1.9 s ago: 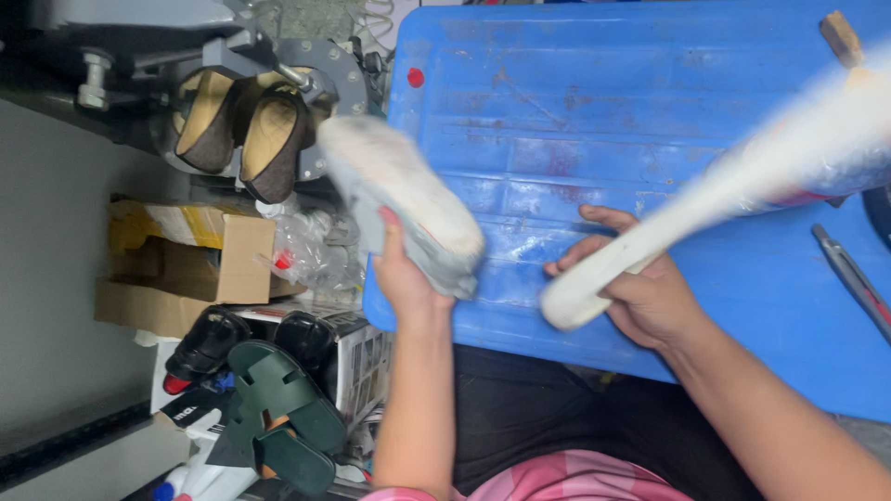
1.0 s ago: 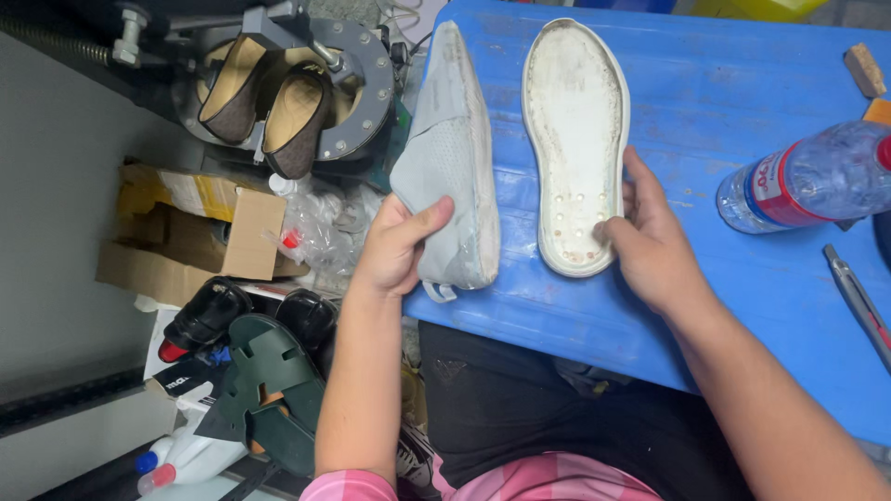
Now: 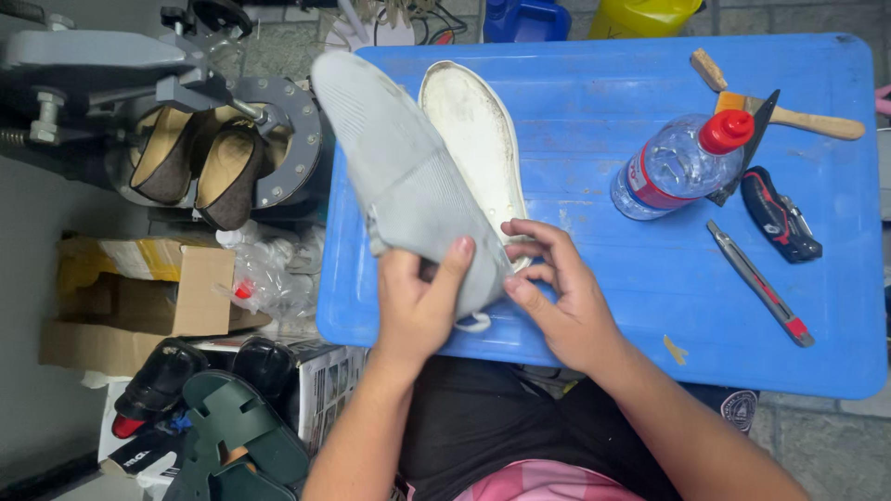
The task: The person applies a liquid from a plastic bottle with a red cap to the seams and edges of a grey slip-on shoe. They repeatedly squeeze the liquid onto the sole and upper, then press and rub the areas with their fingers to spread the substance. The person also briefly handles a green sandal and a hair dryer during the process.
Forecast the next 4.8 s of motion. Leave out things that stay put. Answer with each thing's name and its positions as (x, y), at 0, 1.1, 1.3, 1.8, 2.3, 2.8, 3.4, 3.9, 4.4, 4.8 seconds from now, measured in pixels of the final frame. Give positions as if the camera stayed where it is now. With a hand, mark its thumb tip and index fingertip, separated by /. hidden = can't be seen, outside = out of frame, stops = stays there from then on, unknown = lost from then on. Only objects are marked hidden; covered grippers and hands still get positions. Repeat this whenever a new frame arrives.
grey shoe upper without sole: (411, 188) (492, 198) (619, 282) outside outside outside outside outside hidden hidden
detached white shoe sole: (480, 156) (439, 229) (525, 306) outside outside outside hidden hidden hidden hidden
grey slip-on shoe with white sole: hidden outside outside outside outside outside outside (601, 368) (474, 231) (462, 218)
left hand: (471, 245)/(464, 233) (455, 238)/(485, 207) (608, 362)/(597, 293) outside outside outside (761, 476)/(844, 481) (447, 449)/(473, 407) (458, 289)/(434, 248) (438, 252)/(420, 236)
right hand: (509, 286)/(513, 231) (548, 337)/(578, 275) (702, 441)/(736, 371) outside outside outside outside (759, 353)/(712, 269) (520, 165)/(513, 121) (519, 187)/(508, 145)

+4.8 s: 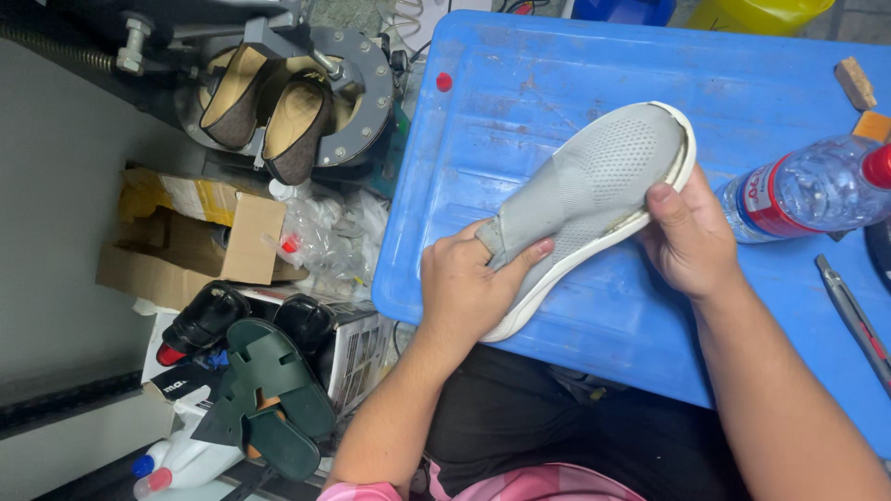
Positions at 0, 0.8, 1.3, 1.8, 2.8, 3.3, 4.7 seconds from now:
grey slip-on shoe with white sole: (574, 209) (576, 181) (560, 170) (561, 187) (555, 177) (558, 183) (559, 184)
clear plastic bottle with red cap: (805, 191) (805, 191) (805, 191) (787, 192) (676, 229) (659, 233) (652, 236)
left hand: (553, 245)/(531, 222) (594, 235)/(542, 130) (576, 186)/(541, 125) (546, 236)/(523, 150) (554, 211)/(521, 177) (560, 220)/(528, 190) (558, 219)/(531, 192)
right hand: (659, 185)/(642, 134) (631, 186)/(612, 163) (700, 263)/(715, 247) (730, 233)/(840, 172) (645, 271)/(668, 180) (640, 273)/(654, 186) (639, 277)/(649, 199)

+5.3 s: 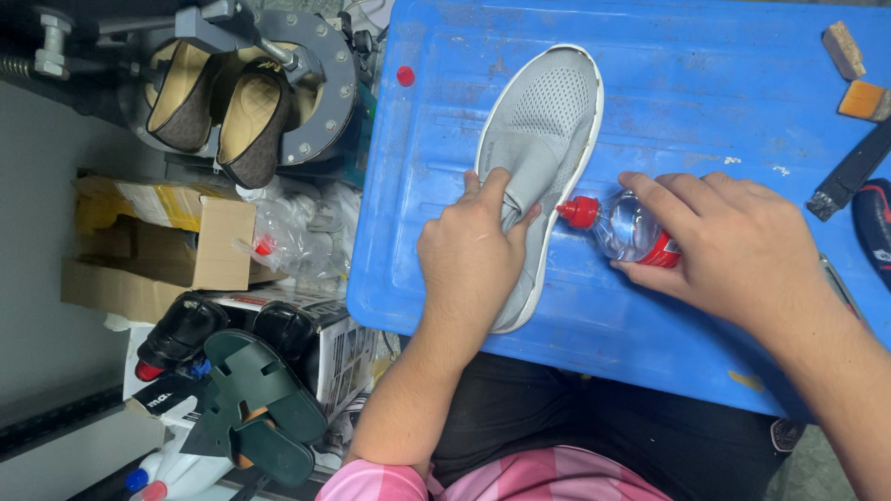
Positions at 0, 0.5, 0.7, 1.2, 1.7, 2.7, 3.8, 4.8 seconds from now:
grey slip-on shoe with white sole: (536, 173) (547, 181) (564, 182) (598, 202) (576, 216) (562, 216) (565, 182) (554, 191)
clear plastic bottle with red cap: (635, 228) (782, 149) (775, 151) stops
left hand: (538, 209)/(504, 178) (538, 215)/(490, 172) (544, 223)/(496, 177) (616, 263)/(524, 159) (590, 235)/(572, 208) (557, 229)/(558, 209) (565, 240)/(499, 203) (535, 223)/(504, 161)
right hand: (624, 261)/(634, 177) (725, 197)/(846, 117) (730, 223)/(840, 178) (637, 211)/(607, 188) (606, 235)/(589, 207) (606, 241)/(588, 213) (610, 188)/(550, 186) (571, 243)/(558, 211)

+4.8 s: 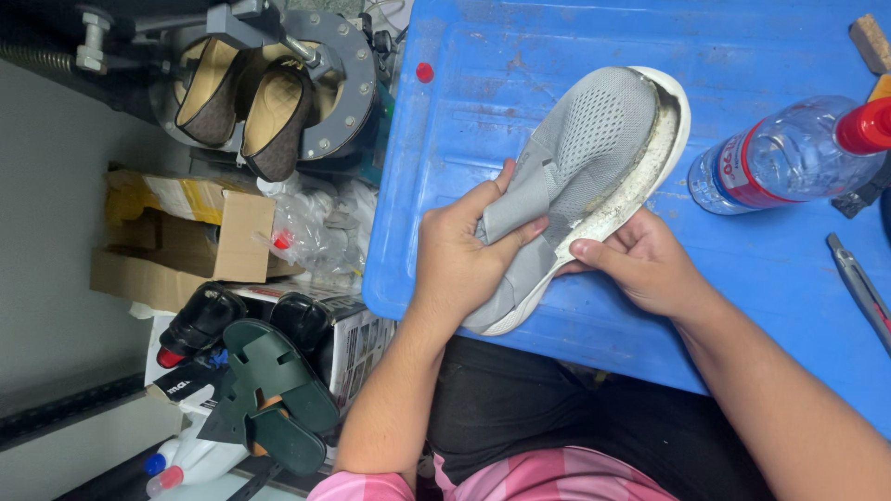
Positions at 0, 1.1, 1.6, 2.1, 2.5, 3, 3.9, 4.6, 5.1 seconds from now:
grey slip-on shoe with white sole: (564, 192) (571, 187) (555, 173) (520, 162) (528, 172) (540, 170) (548, 167) stops
left hand: (545, 223)/(515, 162) (555, 242)/(549, 211) (514, 249)/(516, 203) (524, 232)/(511, 195) (519, 236)/(508, 209) (560, 234)/(533, 191) outside outside (731, 337)/(718, 319)
right hand: (581, 246)/(569, 214) (580, 232)/(577, 201) (571, 224)/(596, 182) (550, 235)/(557, 228) (581, 235)/(587, 238) (689, 356)/(686, 344) outside outside outside

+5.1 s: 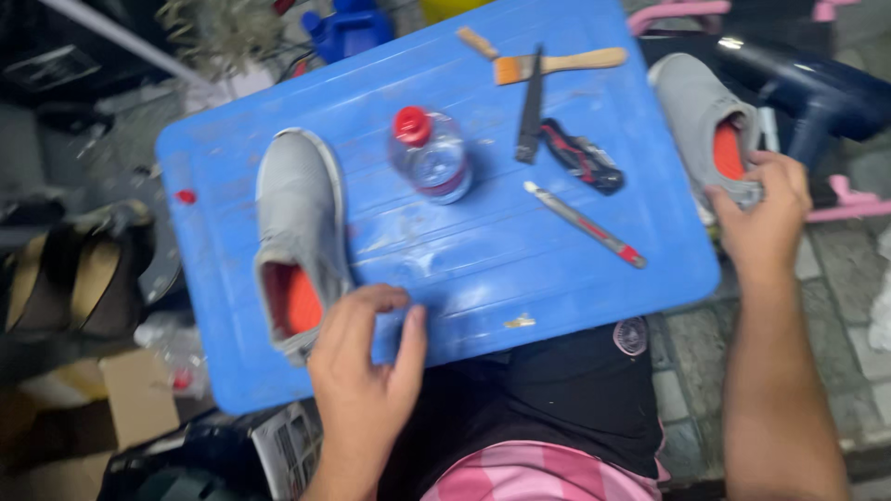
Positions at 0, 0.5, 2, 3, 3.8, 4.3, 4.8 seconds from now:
grey slip-on shoe with white sole: (302, 239) (290, 250) (329, 241) (330, 237) (326, 240) (303, 250) (315, 255)
clear plastic bottle with red cap: (430, 156) (430, 156) (398, 256) (412, 280) (411, 206) (411, 179) (411, 179)
left hand: (416, 314)/(400, 307) (317, 294)/(294, 299) (336, 275)/(328, 287) (345, 271)/(337, 283) (325, 281)/(315, 299) (303, 294)/(305, 296) (323, 320)/(309, 280)

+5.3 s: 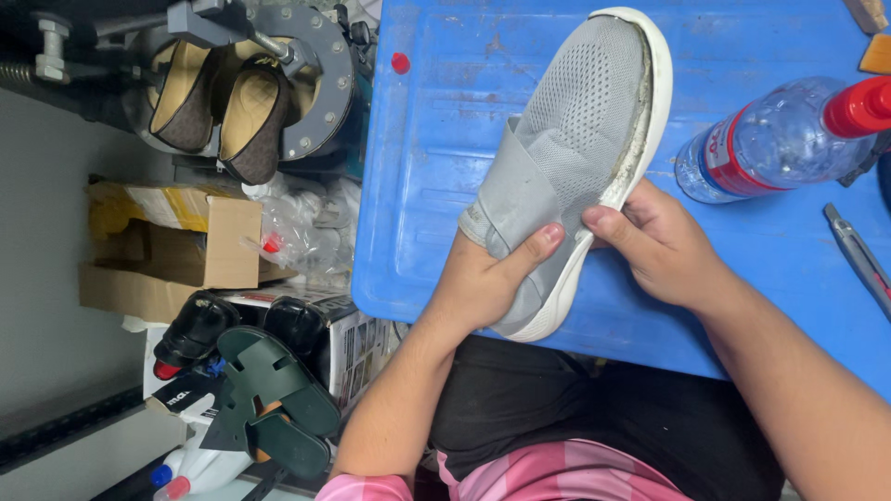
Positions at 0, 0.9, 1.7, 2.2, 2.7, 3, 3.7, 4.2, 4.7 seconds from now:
grey slip-on shoe with white sole: (564, 178) (554, 188) (552, 169) (540, 181) (540, 172) (522, 167) (494, 172) (500, 166) (508, 168)
clear plastic bottle with red cap: (777, 142) (777, 142) (777, 142) (777, 142) (777, 142) (777, 142) (786, 147) (692, 215) (648, 214)
left hand: (556, 234)/(557, 192) (525, 239)/(525, 186) (543, 237)/(545, 211) (519, 246)/(518, 193) (536, 246)/(531, 197) (552, 268)/(547, 214) (542, 222)/(511, 190) (543, 221)/(516, 189) (549, 219)/(523, 207)
right hand: (598, 218)/(574, 194) (593, 229)/(572, 204) (573, 239)/(548, 206) (574, 251)/(546, 227) (567, 235)/(540, 206) (547, 241)/(523, 194) (727, 194)/(835, 119) (673, 258)/(694, 160) (660, 258)/(636, 172)

